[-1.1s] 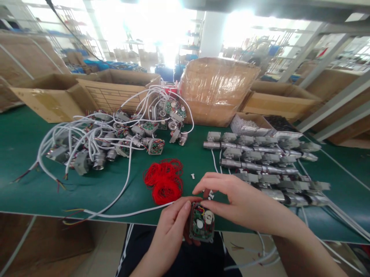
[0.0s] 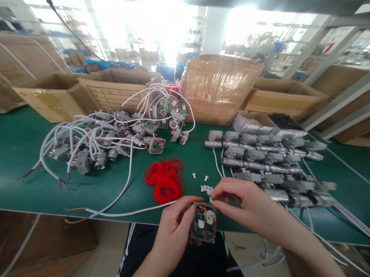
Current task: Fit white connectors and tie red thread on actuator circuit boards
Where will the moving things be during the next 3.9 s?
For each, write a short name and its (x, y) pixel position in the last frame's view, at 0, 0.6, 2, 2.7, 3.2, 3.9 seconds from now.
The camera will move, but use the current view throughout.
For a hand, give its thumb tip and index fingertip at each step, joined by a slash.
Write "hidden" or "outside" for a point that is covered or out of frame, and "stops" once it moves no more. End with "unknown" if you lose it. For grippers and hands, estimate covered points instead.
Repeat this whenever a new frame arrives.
left hand: (197, 205)/(205, 204) (196, 206)/(204, 206) (197, 203)/(204, 202) (199, 225)/(200, 197) (200, 239)/(199, 198) (197, 235)/(203, 201)
right hand: (211, 201)/(212, 207) (201, 201)/(200, 207) (217, 222)/(214, 212) (207, 236)/(206, 211) (203, 237)/(202, 209) (205, 236)/(202, 198)

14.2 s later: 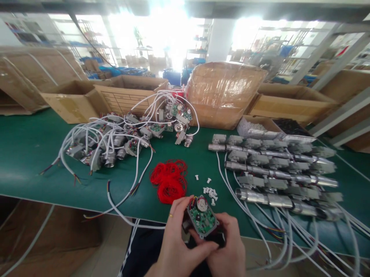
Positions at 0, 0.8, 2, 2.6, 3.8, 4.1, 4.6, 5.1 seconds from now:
grey valve actuator with green circuit board and white cable: (202, 218) (202, 228) (217, 232) (205, 224) (201, 227) (199, 226) (209, 223) (211, 221)
small white plastic connector: (197, 177) (197, 177) (197, 177) (197, 177) (197, 177) (197, 174) (234, 215) (226, 220)
left hand: (205, 239)/(194, 201) (198, 241)/(208, 218) (210, 215)/(214, 233) (198, 229)/(214, 230) (202, 240)/(197, 209) (198, 236)/(196, 209) (202, 226)/(207, 202) (204, 226)/(208, 202)
right hand: (197, 229)/(209, 218) (202, 241)/(202, 212) (197, 233)/(203, 210) (198, 235)/(205, 208) (201, 178)/(197, 179) (201, 176)/(195, 177) (234, 215)/(236, 215) (226, 222)/(227, 223)

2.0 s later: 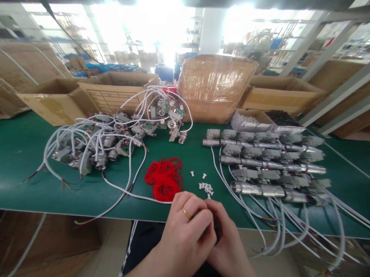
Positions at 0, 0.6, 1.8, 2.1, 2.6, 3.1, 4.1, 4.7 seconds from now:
grey valve actuator with green circuit board and white cable: (213, 227) (201, 220) (197, 223) (194, 222) (204, 218) (207, 217) stops
small white plastic connector: (192, 174) (192, 174) (192, 174) (191, 171) (228, 209) (221, 215) (220, 211) (214, 208)
left hand: (205, 211)/(209, 229) (193, 226)/(208, 226) (198, 236)/(192, 206) (194, 233)/(191, 206) (198, 222)/(202, 199) (200, 222)/(203, 198) (200, 223)/(205, 197) (201, 219)/(205, 196)
right hand: (193, 229)/(198, 207) (195, 231)/(201, 204) (196, 174)/(193, 175) (196, 172)/(190, 174) (229, 209)/(230, 209) (221, 216)/(222, 217) (221, 212)/(223, 214) (216, 212)/(218, 214)

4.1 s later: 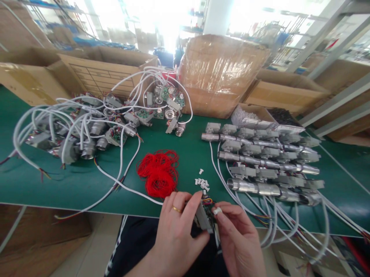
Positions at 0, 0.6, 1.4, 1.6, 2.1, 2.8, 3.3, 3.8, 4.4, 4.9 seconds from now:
grey valve actuator with green circuit board and white cable: (204, 215) (205, 213) (201, 210) (201, 210) (190, 218) (193, 227) (195, 225) (194, 221) (194, 226) (194, 232)
small white plastic connector: (217, 211) (212, 207) (208, 205) (208, 205) (190, 219) (191, 229) (194, 227) (193, 219) (193, 227) (191, 232)
thin red thread loop: hidden hidden hidden hidden hidden (169, 161) (162, 160) (181, 162) (193, 241) (192, 227)
left hand: (194, 220)/(202, 195) (196, 216)/(202, 193) (197, 218)/(205, 192) (198, 219)/(206, 193) (182, 227)/(191, 204) (189, 245)/(193, 212) (195, 253)/(194, 209) (190, 243)/(195, 201) (184, 249)/(196, 203) (182, 216)/(193, 204)
right hand: (219, 212)/(220, 213) (212, 211)/(215, 213) (211, 210)/(210, 213) (211, 209)/(208, 214) (223, 213)/(217, 206) (180, 166)/(172, 165) (168, 157)/(165, 161) (185, 152)/(188, 158) (205, 243)/(208, 265) (198, 209)/(197, 223)

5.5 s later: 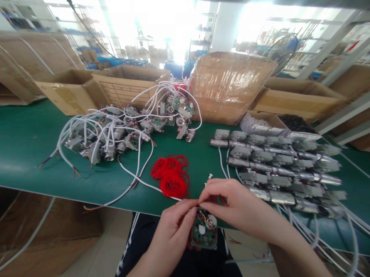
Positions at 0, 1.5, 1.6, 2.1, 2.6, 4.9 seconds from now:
grey valve actuator with green circuit board and white cable: (204, 229) (204, 229) (204, 229) (205, 227) (205, 226) (275, 202)
small white plastic connector: (202, 229) (201, 229) (201, 228) (201, 227) (201, 227) (266, 189)
thin red thread loop: (202, 223) (204, 225) (204, 224) (205, 225) (205, 225) (273, 193)
left hand: (198, 208)/(208, 210) (197, 209)/(207, 210) (197, 208)/(206, 208) (197, 208)/(205, 206) (198, 226)/(203, 199) unknown
right hand: (201, 203)/(200, 213) (209, 208)/(211, 212) (211, 209)/(213, 211) (214, 237)/(209, 217) (206, 243)/(203, 219) (289, 232)/(280, 210)

